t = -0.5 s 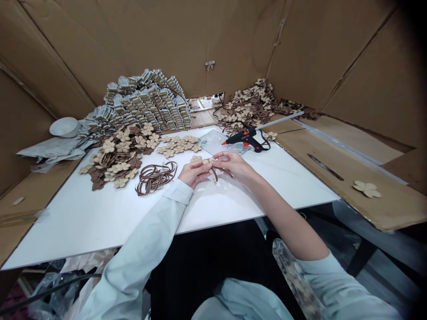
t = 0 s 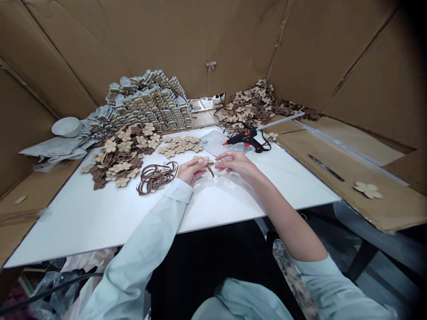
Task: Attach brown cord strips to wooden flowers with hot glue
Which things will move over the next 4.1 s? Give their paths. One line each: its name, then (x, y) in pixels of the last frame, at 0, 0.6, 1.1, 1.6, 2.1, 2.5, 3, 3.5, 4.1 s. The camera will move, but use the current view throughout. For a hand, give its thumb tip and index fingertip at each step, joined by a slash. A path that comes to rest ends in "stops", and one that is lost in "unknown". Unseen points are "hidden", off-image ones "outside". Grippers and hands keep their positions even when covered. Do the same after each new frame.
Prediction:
right hand: (215, 164)/(217, 161) (211, 175)/(211, 164) (212, 176)/(212, 164) (214, 166)/(213, 164) (213, 168)/(212, 167) stops

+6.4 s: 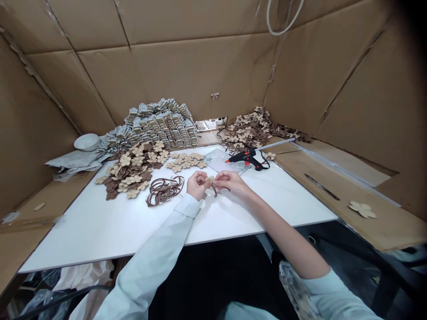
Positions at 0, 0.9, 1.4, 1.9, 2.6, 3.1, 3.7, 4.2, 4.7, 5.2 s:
light wooden flower: (211, 181) (212, 168) hidden hidden hidden hidden hidden hidden hidden hidden
short brown cord strip: (215, 188) (219, 175) hidden hidden hidden hidden hidden hidden hidden hidden
short brown cord strip: hidden hidden hidden hidden (187, 170) (198, 168) (203, 169) (203, 176) (199, 176) (202, 177)
left hand: (214, 182)/(206, 177) (190, 161)/(194, 159) (190, 156)/(184, 155) (178, 168)/(179, 160) (193, 171)/(188, 169) (197, 169)/(194, 161) (203, 170)/(202, 160) (205, 172)/(205, 169) (202, 169)/(204, 167) (203, 169)/(203, 164)
right hand: (213, 183)/(216, 180) (216, 167)/(220, 162) (222, 146)/(226, 139) (205, 169)/(201, 168) (203, 171)/(200, 169) (198, 173)/(198, 177) (204, 165)/(202, 170) (203, 166)/(207, 172) (204, 168)/(204, 169) (204, 167)/(202, 168)

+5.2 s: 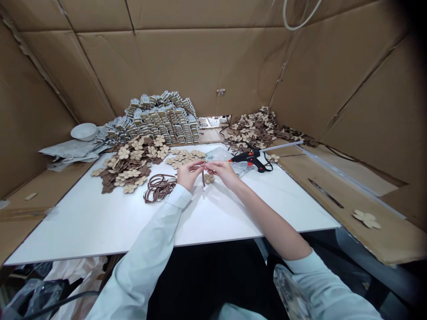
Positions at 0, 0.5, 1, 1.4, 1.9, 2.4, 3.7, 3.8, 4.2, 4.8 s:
short brown cord strip: (204, 176) (203, 177) (205, 179) (200, 177) (196, 174) (194, 179) hidden hidden hidden hidden
black and orange hot glue gun: (248, 156) (248, 156) (248, 156) (248, 156) (248, 156) (246, 157) (229, 162) stops
left hand: (205, 167)/(205, 162) (206, 169)/(204, 165) (206, 167)/(203, 167) (203, 165)/(199, 164) (198, 164)/(195, 162) (197, 168)/(195, 166) (210, 182)/(204, 176) stops
right hand: (206, 165)/(204, 166) (204, 169)/(206, 166) (203, 172)/(206, 168) (202, 180)/(201, 174) (220, 171)/(221, 170) (246, 163)/(254, 152) (234, 169)/(234, 164) stops

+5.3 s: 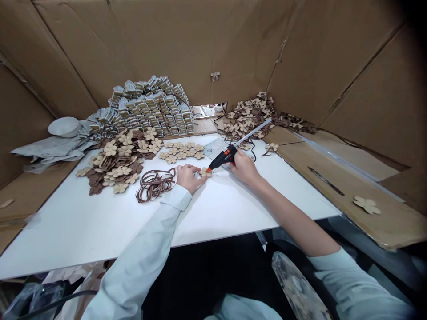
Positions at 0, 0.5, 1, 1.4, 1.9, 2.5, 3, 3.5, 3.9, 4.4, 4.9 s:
short brown cord strip: hidden hidden hidden hidden hidden (199, 183) (198, 184) (198, 186) (202, 176) (202, 176) (207, 175)
black and orange hot glue gun: (225, 156) (225, 157) (225, 156) (244, 145) (246, 150) (250, 150) stops
left hand: (207, 177)/(201, 172) (207, 177)/(202, 172) (207, 176)/(201, 172) (207, 176)/(201, 172) (206, 172)/(198, 165) (187, 152)/(198, 150) (190, 154)/(201, 154) (191, 156)/(203, 157) (205, 167)/(209, 169) (209, 168)/(208, 172) (208, 167)/(206, 173)
right hand: (233, 163)/(230, 158) (235, 163)/(230, 156) (235, 163)/(231, 155) (244, 153)/(250, 147) (245, 154)/(250, 151) (215, 160)/(213, 157) (198, 169)/(196, 171) (198, 172)/(199, 174) (205, 163)/(204, 166) stops

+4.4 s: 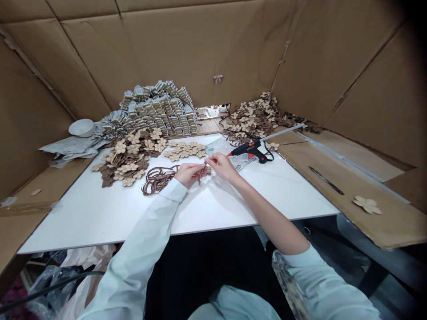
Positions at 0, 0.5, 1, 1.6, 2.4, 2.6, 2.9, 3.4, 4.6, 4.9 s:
short brown cord strip: (202, 172) (206, 172) (206, 173) (201, 175) (195, 170) (196, 170) (192, 166) (195, 167) (218, 180) (219, 180)
left hand: (207, 165)/(207, 168) (206, 164)/(205, 169) (206, 165)/(206, 162) (203, 163)/(203, 162) (194, 156)/(193, 157) (194, 156)/(193, 157) (187, 152)/(184, 152) (192, 154)/(191, 153) (204, 166)/(206, 165) (203, 166)/(203, 166)
right hand: (205, 159)/(206, 164) (204, 160)/(204, 166) (202, 161)/(207, 170) (199, 164)/(202, 172) (194, 179)/(199, 184) (195, 180)/(199, 185) (200, 185)/(202, 188) (204, 171)/(200, 175) (210, 175)/(214, 177) (211, 176)/(214, 177)

